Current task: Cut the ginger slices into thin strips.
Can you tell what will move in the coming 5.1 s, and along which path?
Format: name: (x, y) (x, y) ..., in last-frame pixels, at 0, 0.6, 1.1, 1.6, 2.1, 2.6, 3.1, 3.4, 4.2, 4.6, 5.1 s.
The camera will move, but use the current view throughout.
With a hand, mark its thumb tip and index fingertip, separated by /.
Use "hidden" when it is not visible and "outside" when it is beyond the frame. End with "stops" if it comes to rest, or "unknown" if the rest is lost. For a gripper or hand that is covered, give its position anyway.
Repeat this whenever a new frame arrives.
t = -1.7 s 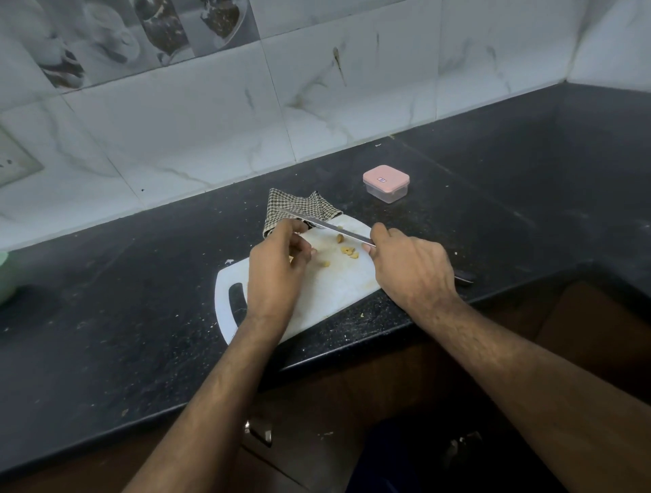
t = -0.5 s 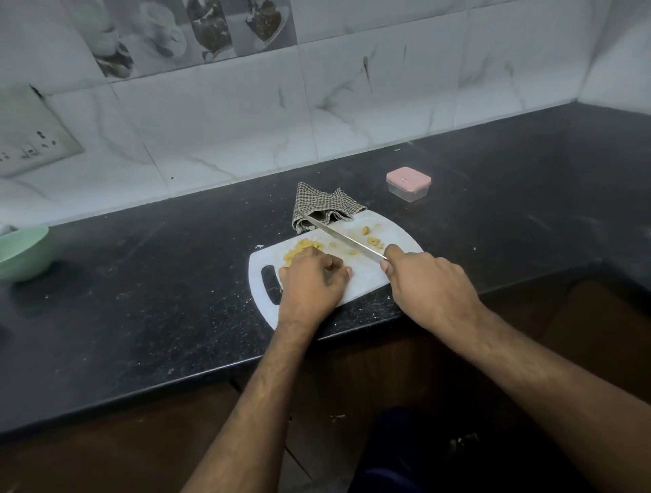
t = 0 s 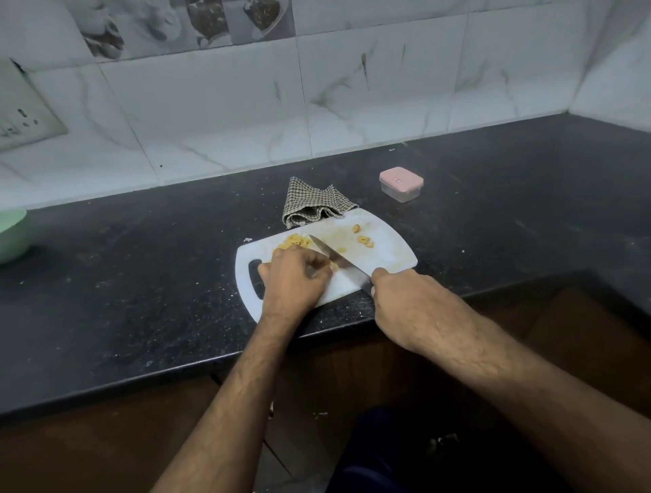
black-handled kitchen knife: (353, 271) (348, 269) (353, 275) (348, 271) (342, 275) (351, 275) (347, 277) (345, 275) (347, 278) (351, 269) (363, 261)
left hand: (331, 261)/(329, 261) (326, 266)/(333, 269) (330, 265)/(331, 270) (332, 266)/(331, 272) (329, 267)/(325, 276) (327, 265)/(325, 276) (324, 264)/(323, 273) (325, 265)/(324, 274) (322, 268)/(322, 276) (311, 265)/(318, 273) (318, 259)/(309, 242)
right hand: (381, 291)/(379, 289) (387, 307)/(375, 291) (389, 301)/(380, 288) (382, 294)/(370, 282) (384, 302)/(367, 288) (378, 291)/(377, 291) (384, 301)/(374, 288) (371, 296)/(366, 287) (375, 292)/(367, 283) (372, 281)/(381, 290) (383, 266)/(390, 255)

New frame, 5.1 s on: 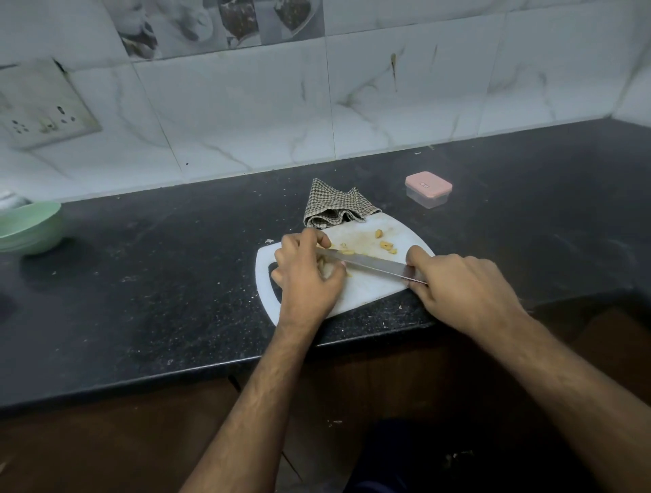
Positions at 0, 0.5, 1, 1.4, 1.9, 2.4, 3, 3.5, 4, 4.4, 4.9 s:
black-handled kitchen knife: (386, 267) (386, 254) (386, 258) (387, 243) (394, 246) (392, 244) (393, 237) (400, 230) (404, 232) (402, 236) (395, 242)
left hand: (338, 263)/(329, 245) (348, 253)/(341, 240) (317, 239)/(319, 247) (300, 232)/(307, 235) (317, 231)/(308, 222) (310, 232)/(314, 239) (351, 269)/(344, 268) (346, 246)/(345, 247) (363, 241)/(360, 250) (348, 240)/(351, 244) (340, 242)/(339, 247)
right hand: (407, 274)/(414, 263) (413, 263)/(405, 243) (416, 260)/(411, 246) (429, 246)/(426, 238) (430, 249)/(424, 237) (430, 252)/(426, 235) (422, 247)/(429, 235) (440, 241)/(441, 233) (436, 239)/(438, 231) (429, 241)/(433, 232) (424, 251)/(428, 238)

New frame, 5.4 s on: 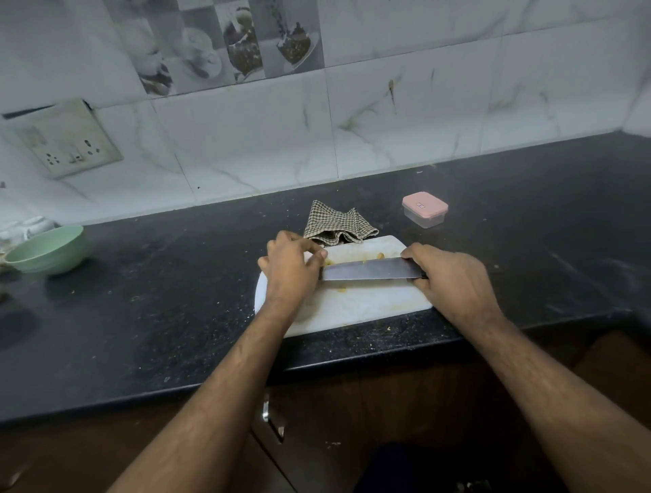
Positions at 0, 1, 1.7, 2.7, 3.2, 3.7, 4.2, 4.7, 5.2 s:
black-handled kitchen knife: (386, 268) (374, 248) (378, 302) (377, 300) (378, 298) (378, 297) (375, 298) (389, 285) (374, 278)
left hand: (325, 251)/(323, 254) (348, 280)/(345, 284) (345, 279)/(346, 286) (337, 278)/(339, 288) (338, 279)/(339, 287) (339, 278)/(340, 287) (338, 276)/(340, 284) (348, 275)/(346, 277) (346, 273)/(339, 283)
right hand: (415, 278)/(409, 258) (400, 264)/(403, 260) (404, 320)/(408, 325) (413, 315)/(405, 306) (411, 309)/(410, 304) (415, 305)/(412, 298) (410, 312)/(404, 304) (413, 297)/(421, 303) (393, 280)/(404, 275)

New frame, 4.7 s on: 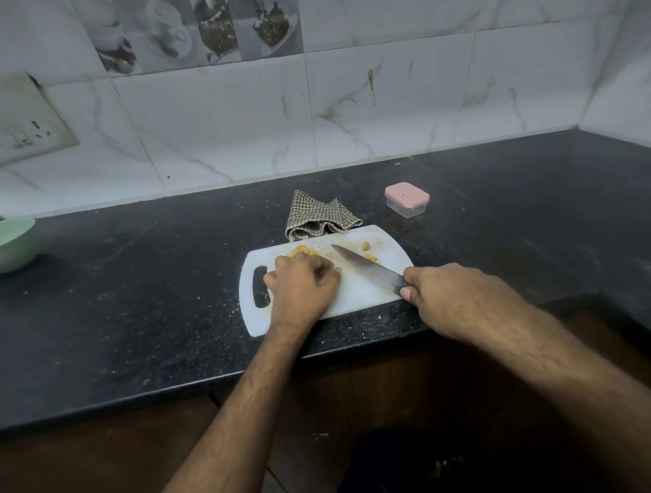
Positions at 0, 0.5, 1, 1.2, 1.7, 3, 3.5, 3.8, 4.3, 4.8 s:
black-handled kitchen knife: (379, 273) (362, 267) (359, 249) (361, 249) (362, 258) (383, 244) (382, 244) (381, 243) (380, 243) (377, 230)
left hand: (335, 266)/(332, 267) (332, 264)/(325, 274) (295, 253)/(291, 255) (301, 256)/(292, 261) (306, 243)/(297, 243) (324, 249)/(327, 252) (317, 247)/(317, 248) (308, 250)/(308, 251) (316, 254)/(307, 250) (301, 257)/(291, 244)
right hand: (404, 284)/(411, 290) (383, 268)/(392, 263) (384, 259)/(387, 248) (387, 262)/(394, 251) (399, 259)/(390, 247) (408, 254)/(408, 249) (406, 253)/(408, 248) (408, 255)/(407, 249) (406, 255)/(405, 250) (397, 245)/(406, 248)

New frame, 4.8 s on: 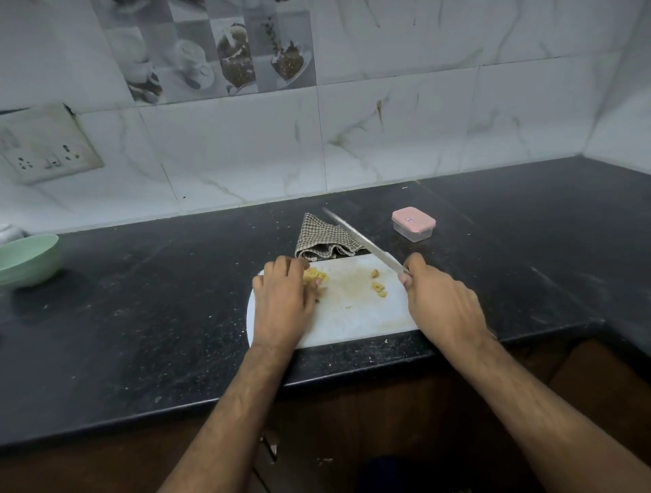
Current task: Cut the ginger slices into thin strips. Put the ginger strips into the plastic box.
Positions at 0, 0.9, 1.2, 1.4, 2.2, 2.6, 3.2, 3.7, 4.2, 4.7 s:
black-handled kitchen knife: (384, 257) (339, 291) (332, 298) (330, 296) (349, 315) stops
pink plastic lid: (414, 220) (414, 220) (414, 220) (414, 220) (409, 216) (405, 223) (386, 240) (354, 292) (342, 325) (405, 316)
clear plastic box: (413, 234) (413, 234) (413, 234) (413, 234) (402, 226) (400, 234) (383, 257) (347, 308) (320, 335) (326, 337)
left hand: (311, 281)/(302, 268) (314, 287)/(309, 274) (314, 289)/(308, 275) (315, 290)/(309, 279) (344, 291)/(322, 248) (340, 294)/(324, 261) (350, 290)/(336, 261) (340, 290)/(346, 272) (320, 327)/(314, 291) (320, 340)/(322, 307)
right hand: (404, 272)/(413, 275) (379, 298)/(385, 291) (365, 301)/(372, 284) (354, 301)/(363, 288) (405, 229)/(418, 210) (406, 238)/(415, 221) (389, 267)/(404, 245) (356, 327)/(374, 300) (340, 337)/(344, 307) (427, 305)/(409, 305)

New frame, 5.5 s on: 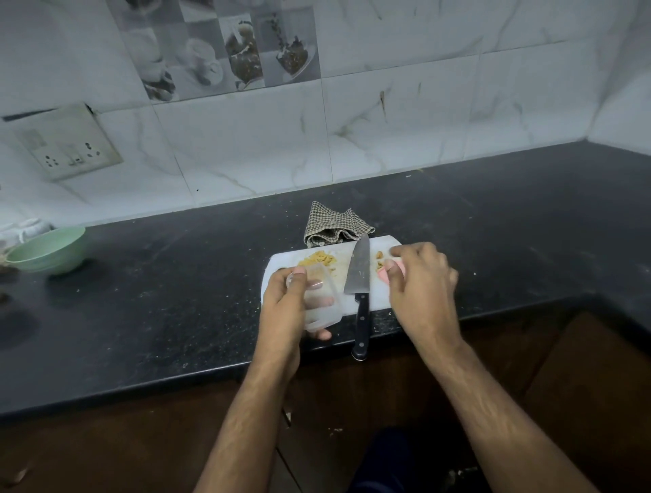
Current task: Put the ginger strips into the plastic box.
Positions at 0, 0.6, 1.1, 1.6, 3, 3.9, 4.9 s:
clear plastic box: (316, 297) (282, 281) (259, 262) (262, 262) (279, 267) stops
bunch of ginger strips: (318, 259) (318, 259) (318, 259) (311, 267) (321, 244) (276, 272) (272, 271)
left hand: (300, 267)/(307, 270) (292, 284)/(287, 270) (293, 283)/(251, 238) (294, 283)/(251, 238) (304, 289)/(266, 237) (306, 293)/(270, 250) (299, 288)/(261, 245)
right hand: (388, 263)/(392, 253) (279, 309)/(266, 300) (307, 264)/(295, 254) (301, 287)/(297, 251) (308, 249)/(305, 243) (277, 251)/(271, 244) (312, 256)/(308, 251)

